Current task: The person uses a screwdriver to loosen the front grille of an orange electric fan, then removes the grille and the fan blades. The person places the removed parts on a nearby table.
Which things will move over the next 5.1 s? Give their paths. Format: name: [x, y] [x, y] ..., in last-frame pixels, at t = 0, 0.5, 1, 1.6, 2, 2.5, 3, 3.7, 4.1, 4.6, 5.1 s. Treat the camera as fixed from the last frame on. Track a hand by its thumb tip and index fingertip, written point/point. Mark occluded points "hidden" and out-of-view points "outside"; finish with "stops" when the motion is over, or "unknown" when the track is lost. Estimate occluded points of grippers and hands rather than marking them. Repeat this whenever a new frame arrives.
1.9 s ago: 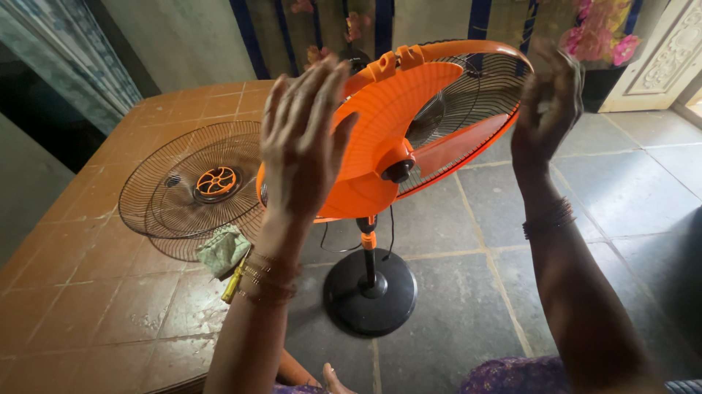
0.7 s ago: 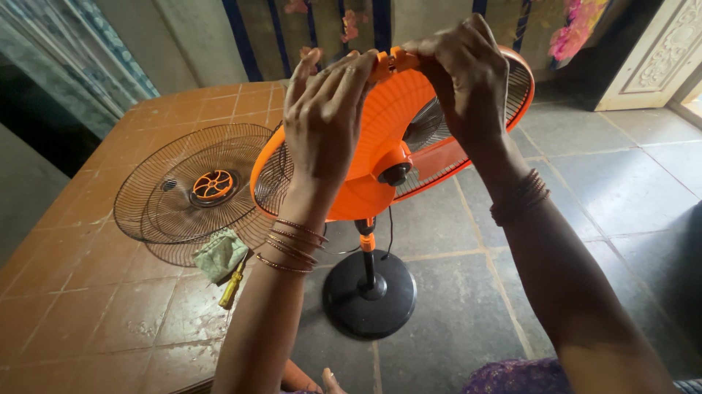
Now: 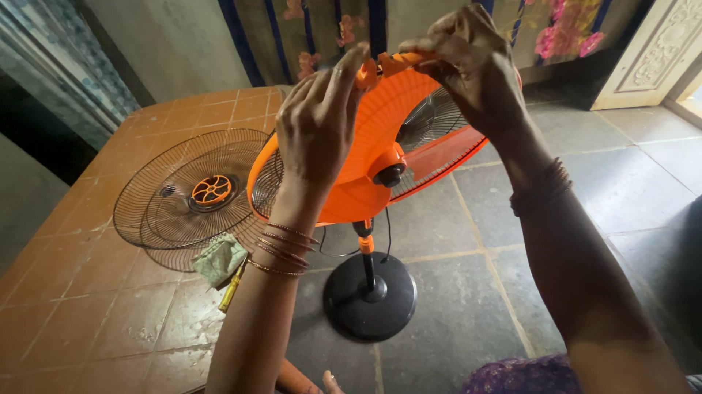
orange plastic grille rim ring: [385, 137] [386, 135] [385, 135] [386, 135] [389, 139] [385, 138] [390, 138] [393, 140] [389, 138] [398, 132] [398, 132]
orange three-blade fan propeller: [380, 164] [380, 164] [380, 164] [380, 164] [380, 164] [380, 164] [380, 164] [380, 164] [390, 162] [393, 162] [398, 161]
black round blade lock cap: [389, 176] [389, 176] [389, 176] [389, 176] [389, 176] [389, 176] [389, 176] [402, 177] [400, 172] [402, 170] [406, 172]
left hand: [365, 81]/[360, 46] [366, 71]/[369, 50] [366, 80]/[370, 36] [363, 80]/[362, 66] [358, 82]/[360, 66] [325, 100]/[323, 81] [317, 119]/[311, 90] [342, 126]/[325, 93] [347, 125]/[330, 89] [386, 209]/[363, 208] [384, 184]/[369, 176]
right hand: [419, 70]/[415, 46] [414, 66]/[418, 52] [412, 61]/[414, 41] [419, 59]/[423, 46] [429, 63]/[429, 44] [490, 51]/[492, 40] [516, 76]/[521, 74] [400, 189]/[414, 171] [399, 175]/[412, 174] [401, 167]/[411, 170] [400, 168]/[413, 170]

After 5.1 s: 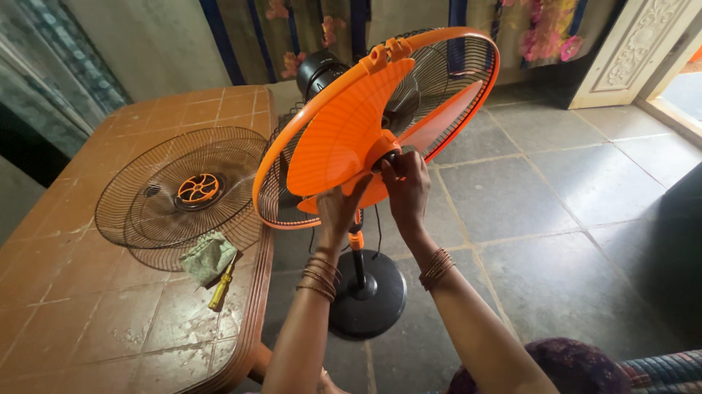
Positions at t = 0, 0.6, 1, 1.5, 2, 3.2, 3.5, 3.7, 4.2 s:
orange three-blade fan propeller: [378, 150] [379, 143] [381, 144] [380, 138] [379, 135] [392, 131] [390, 131] [386, 134] [379, 146]
black round blade lock cap: [387, 162] [389, 157] [390, 157] [391, 153] [388, 151] [407, 149] [405, 150] [402, 149] [395, 158]
left hand: [369, 177]/[354, 171] [368, 172]/[359, 163] [369, 172]/[360, 166] [371, 173]/[360, 166] [369, 172]/[360, 164] [382, 171]/[376, 160] [379, 174]/[373, 162] [377, 170]/[371, 159] [370, 175]/[367, 163]
right hand: [384, 161]/[396, 163] [383, 166]/[400, 160] [385, 163]/[399, 160] [388, 161]/[400, 157] [382, 169]/[396, 152] [413, 149]/[415, 151] [404, 160]/[416, 155] [403, 157]/[412, 153] [408, 150]/[407, 155]

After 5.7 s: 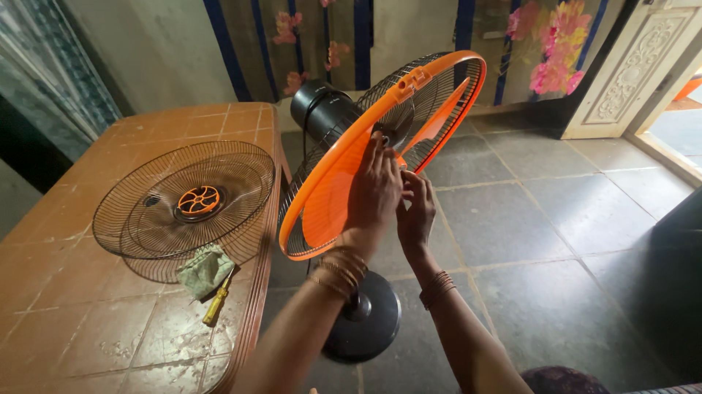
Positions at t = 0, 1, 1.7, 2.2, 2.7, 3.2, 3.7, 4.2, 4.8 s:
left hand: [394, 174]/[388, 145] [384, 168]/[378, 166] [383, 173]/[380, 163] [382, 172]/[379, 165] [383, 174]/[379, 168] [385, 174]/[381, 162] stops

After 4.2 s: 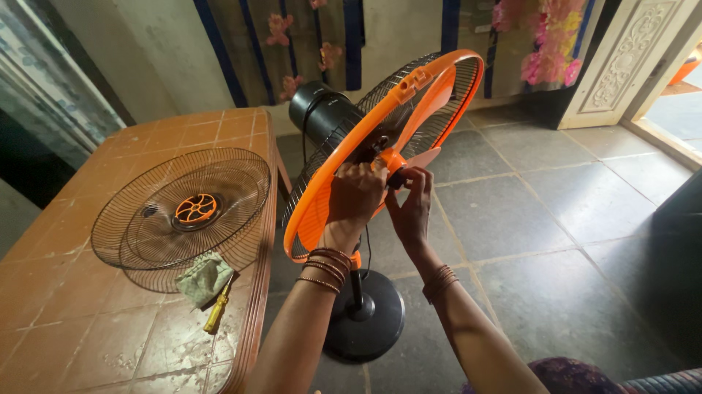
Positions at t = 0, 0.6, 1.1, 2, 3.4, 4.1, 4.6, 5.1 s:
right hand: [391, 189]/[403, 173] [390, 189]/[400, 175] [393, 191]/[402, 170] [399, 170]/[402, 173] [390, 181]/[406, 171] [388, 179]/[402, 172] [384, 189]/[398, 172] [386, 183]/[403, 174]

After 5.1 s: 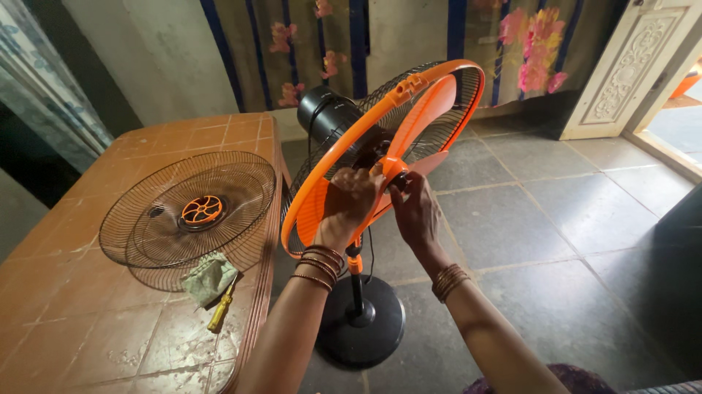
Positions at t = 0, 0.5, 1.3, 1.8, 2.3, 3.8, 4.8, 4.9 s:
black round blade lock cap: [400, 182] [402, 181] [401, 187] [421, 186] [409, 208] [244, 270] [242, 262] [244, 261]
right hand: [391, 188]/[407, 179] [393, 186]/[407, 176] [392, 193]/[404, 180] [434, 188]/[426, 180] [425, 211]/[415, 197] [248, 275]/[252, 263] [253, 274]/[244, 256] [268, 287]/[260, 271]

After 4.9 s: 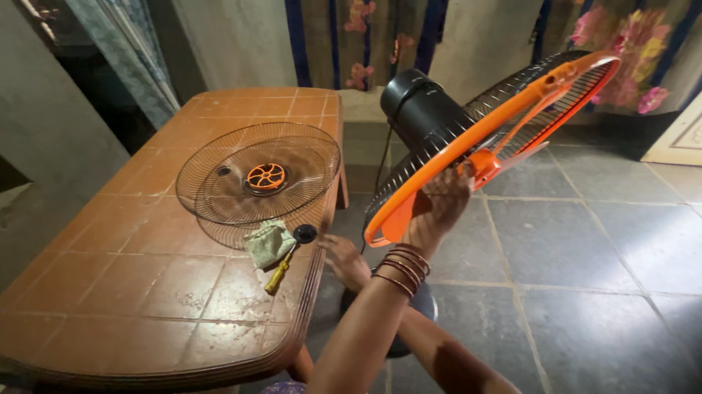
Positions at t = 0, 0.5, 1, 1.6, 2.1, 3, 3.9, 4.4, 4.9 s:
orange three-blade fan propeller: [482, 167] [480, 169] [473, 169] [473, 170] [465, 171] [463, 173] [468, 180] [471, 184] [478, 185]
left hand: [469, 180]/[459, 169] [465, 180]/[464, 167] [476, 183]/[453, 162] [480, 181]/[454, 178] [475, 183]/[451, 176] [470, 187]/[446, 176] [469, 198]/[444, 195] [468, 199]/[444, 191] [477, 200]/[454, 180]
right hand: [328, 261]/[323, 245] [486, 206]/[497, 186] [483, 181]/[491, 155] [480, 185]/[494, 160] [473, 183]/[487, 162] [467, 185]/[483, 158] [474, 193]/[491, 169] [474, 195]/[493, 177] [479, 198]/[500, 180]

